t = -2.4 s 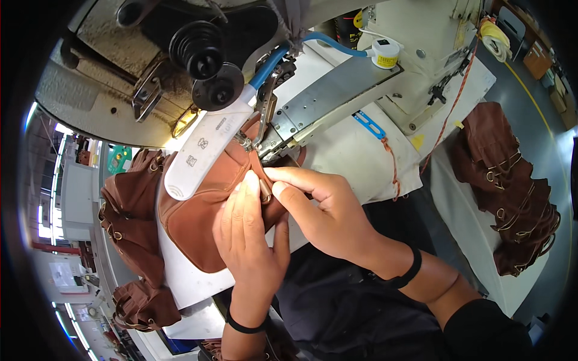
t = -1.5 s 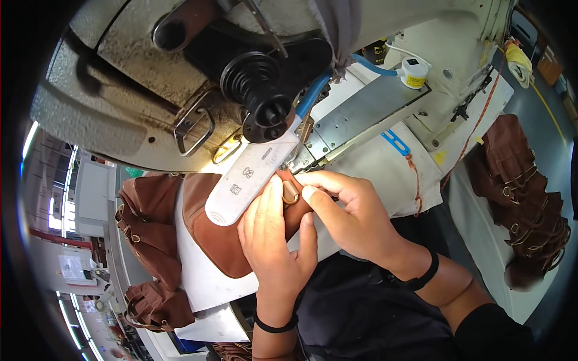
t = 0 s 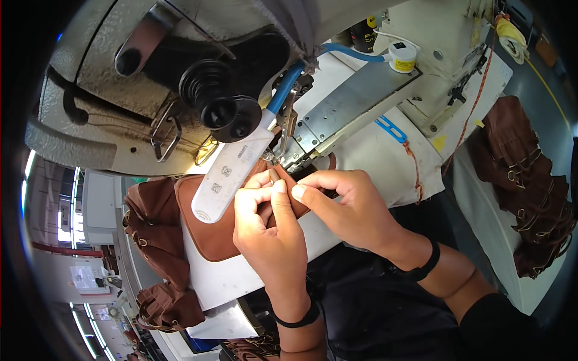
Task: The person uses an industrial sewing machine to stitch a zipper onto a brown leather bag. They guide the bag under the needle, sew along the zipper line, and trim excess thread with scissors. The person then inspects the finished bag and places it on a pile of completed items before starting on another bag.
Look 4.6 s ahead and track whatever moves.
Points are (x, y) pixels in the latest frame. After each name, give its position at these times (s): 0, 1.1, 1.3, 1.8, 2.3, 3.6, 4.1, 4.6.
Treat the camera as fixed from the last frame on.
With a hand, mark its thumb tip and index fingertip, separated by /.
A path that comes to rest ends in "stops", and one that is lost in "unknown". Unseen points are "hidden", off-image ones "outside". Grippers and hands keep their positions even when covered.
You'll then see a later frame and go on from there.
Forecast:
brown leather zippered handbag: (229, 217) (231, 203) (236, 199) (239, 202) (224, 195) (217, 178) (222, 176) (222, 175)
left hand: (279, 186)/(277, 195) (278, 198)/(271, 178) (292, 216)/(280, 188) (287, 214)/(287, 195) (283, 206)/(280, 183) (275, 199)/(278, 174) (280, 199)/(278, 176) (275, 200)/(275, 174)
right hand: (300, 190)/(297, 200) (309, 195)/(300, 182) (311, 202)/(305, 193) (303, 199)/(294, 197) (302, 180)/(294, 185) (305, 121)/(287, 133) (299, 147)/(305, 140) (297, 144)/(304, 140)

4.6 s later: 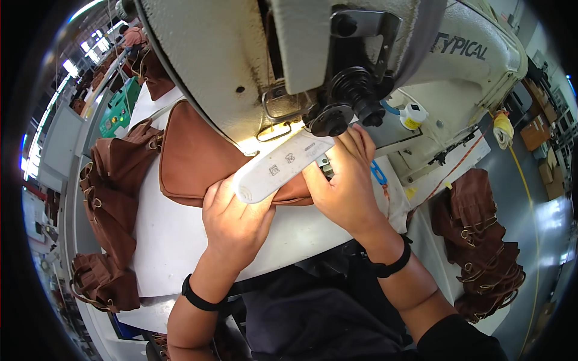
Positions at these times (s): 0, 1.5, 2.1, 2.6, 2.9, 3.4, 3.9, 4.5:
brown leather zippered handbag: (221, 161) (283, 161) (283, 160) (283, 172) (283, 171) (283, 171) (285, 168) (285, 144)
left hand: (260, 202)/(274, 178) (266, 188)/(273, 171) (269, 188)/(271, 172) (271, 197)/(274, 184) (273, 198)/(274, 182) (266, 190)/(269, 179) (266, 182)/(270, 169) (265, 175)/(267, 164)
right hand: (304, 156)/(313, 155) (296, 135)/(318, 116) (291, 148)/(316, 128) (292, 188)/(284, 199) (290, 188)/(283, 196) (290, 184)/(281, 190) (286, 189)/(280, 198) (294, 221)/(297, 223)

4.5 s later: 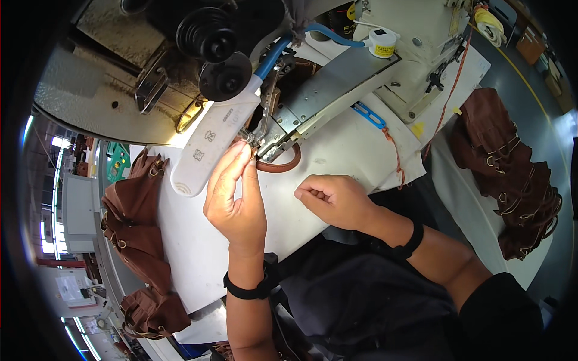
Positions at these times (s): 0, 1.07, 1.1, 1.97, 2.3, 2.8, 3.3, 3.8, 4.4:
brown leather zippered handbag: (257, 122) (241, 113) (242, 111) (196, 177) (191, 177) (216, 190) (279, 249) (272, 243) (266, 244)
left hand: (250, 160)/(246, 149) (237, 153)/(231, 124) (234, 148)/(231, 122) (245, 190)/(258, 161) (245, 196)/(250, 163) (140, 198)/(136, 186) (248, 160)/(253, 162) (246, 160)/(251, 143) (242, 144)/(246, 128)
right hand: (300, 195)/(305, 197) (300, 191)/(300, 192) (300, 188)/(298, 187) (259, 126)/(255, 134) (279, 128)/(269, 127) (291, 164)/(276, 191) (286, 205)/(269, 191) (295, 199)/(282, 193) (294, 194)/(324, 218)

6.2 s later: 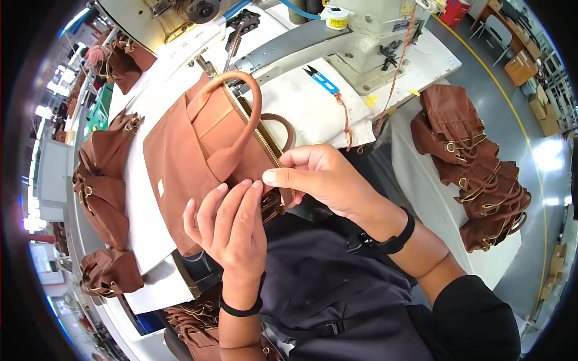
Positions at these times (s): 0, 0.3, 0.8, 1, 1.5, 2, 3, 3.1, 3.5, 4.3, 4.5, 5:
brown leather zippered handbag: (208, 158) (209, 157) (214, 160) (213, 158) (210, 156) (221, 157) (217, 148) (214, 149) (204, 145) (215, 149) (210, 149) (207, 142)
left hand: (257, 196)/(257, 184) (255, 195)/(260, 182) (255, 193)/(258, 180) (254, 192)/(258, 179) (253, 192)/(256, 181) (253, 189)/(254, 176) (247, 200)/(247, 186) (249, 201)/(251, 184) (243, 159)/(253, 110) (273, 202)/(228, 148) (276, 198)/(233, 148) (265, 179)/(226, 134)
right hand: (270, 170)/(271, 184) (268, 169)/(274, 186) (268, 165)/(271, 186) (268, 170)/(268, 188) (265, 174)/(267, 188) (265, 165)/(264, 178) (261, 172)/(268, 197) (262, 172)/(272, 199) (263, 178)/(280, 195) (266, 174)/(282, 195) (268, 177)/(285, 196) (259, 158)/(274, 177)

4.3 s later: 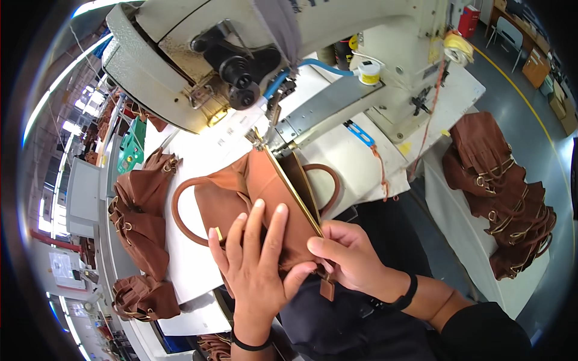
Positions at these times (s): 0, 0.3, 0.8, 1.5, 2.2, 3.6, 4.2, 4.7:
brown leather zippered handbag: (262, 215) (257, 212) (253, 204) (244, 191) (215, 174) (220, 181) (215, 176) (217, 176)
left hand: (317, 262)/(274, 212) (319, 258)/(278, 211) (309, 240)/(270, 197) (293, 213)/(259, 174) (265, 183)/(245, 158) (255, 176)/(256, 168) (252, 169)/(252, 162) (253, 163)/(252, 157)
right hand: (311, 238)/(325, 254) (312, 239)/(327, 253) (303, 222)/(317, 238) (286, 193)/(299, 209) (269, 157)/(270, 174) (278, 165)/(268, 172) (276, 159)/(280, 172) (308, 166)/(309, 167)

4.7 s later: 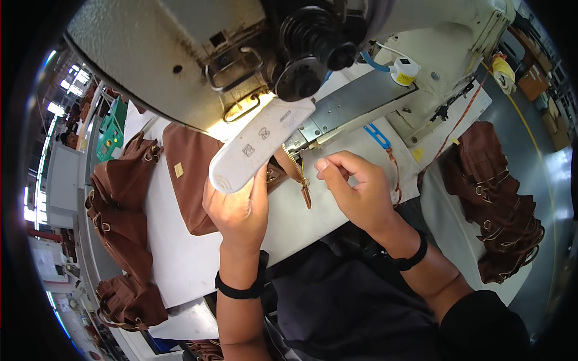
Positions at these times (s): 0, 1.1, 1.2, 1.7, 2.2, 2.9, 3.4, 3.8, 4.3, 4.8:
brown leather zippered handbag: (212, 176) (238, 159) (238, 156) (258, 216) (287, 241) (290, 247) (308, 247) (306, 240) (306, 232) (302, 232)
left hand: (256, 161)/(257, 153) (255, 162)/(250, 142) (250, 170)/(248, 146) (263, 188)/(248, 183) (247, 164)/(238, 149) (238, 167)/(244, 174) (260, 174)/(248, 180) (272, 178)/(251, 170) (278, 177)/(263, 162) (282, 169)/(276, 134)
right hand: (321, 167)/(320, 167) (295, 185)/(301, 172) (284, 182)/(293, 160) (317, 149)/(312, 148) (308, 132)/(300, 124) (297, 194)/(276, 181) (301, 185)/(296, 193) (305, 174)/(300, 178) (313, 152)/(328, 169) (311, 144)/(319, 138)

